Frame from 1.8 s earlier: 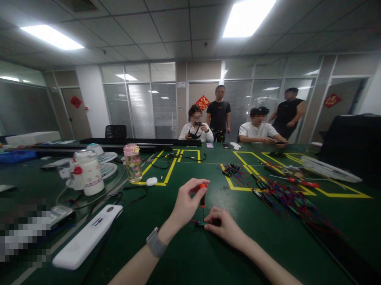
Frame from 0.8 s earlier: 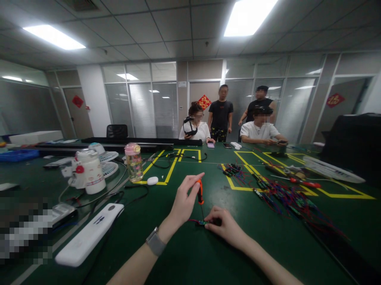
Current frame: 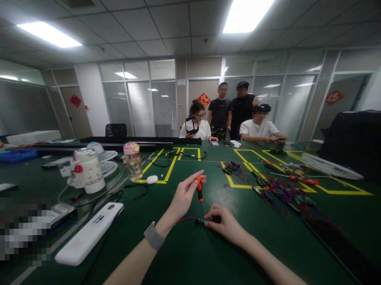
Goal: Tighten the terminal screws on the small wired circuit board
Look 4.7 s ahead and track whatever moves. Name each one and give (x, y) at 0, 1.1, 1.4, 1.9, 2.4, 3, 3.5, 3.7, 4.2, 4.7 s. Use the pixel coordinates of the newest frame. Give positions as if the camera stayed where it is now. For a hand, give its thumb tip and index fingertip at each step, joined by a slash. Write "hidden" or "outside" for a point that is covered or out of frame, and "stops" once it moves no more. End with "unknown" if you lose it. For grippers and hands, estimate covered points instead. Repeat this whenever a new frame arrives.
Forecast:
left hand: (200, 181)/(205, 173) (202, 182)/(208, 174) (203, 183)/(206, 175) (205, 185)/(209, 174) (208, 185)/(209, 180) (207, 184)/(214, 176) (206, 185)/(209, 177) (207, 186)/(209, 176) (203, 183)/(208, 173) (203, 182)/(206, 175)

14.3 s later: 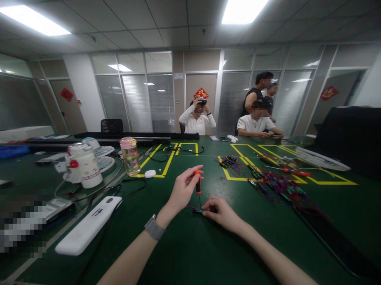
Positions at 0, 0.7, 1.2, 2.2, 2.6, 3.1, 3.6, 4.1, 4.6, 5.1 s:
left hand: (200, 174)/(204, 166) (202, 177)/(205, 168) (206, 180)/(209, 174) (203, 177)/(206, 171) (200, 176)/(206, 172) (201, 176)/(206, 169) (202, 176)/(206, 170) (204, 179)/(205, 172) (202, 178)/(207, 170) (199, 176)/(205, 166)

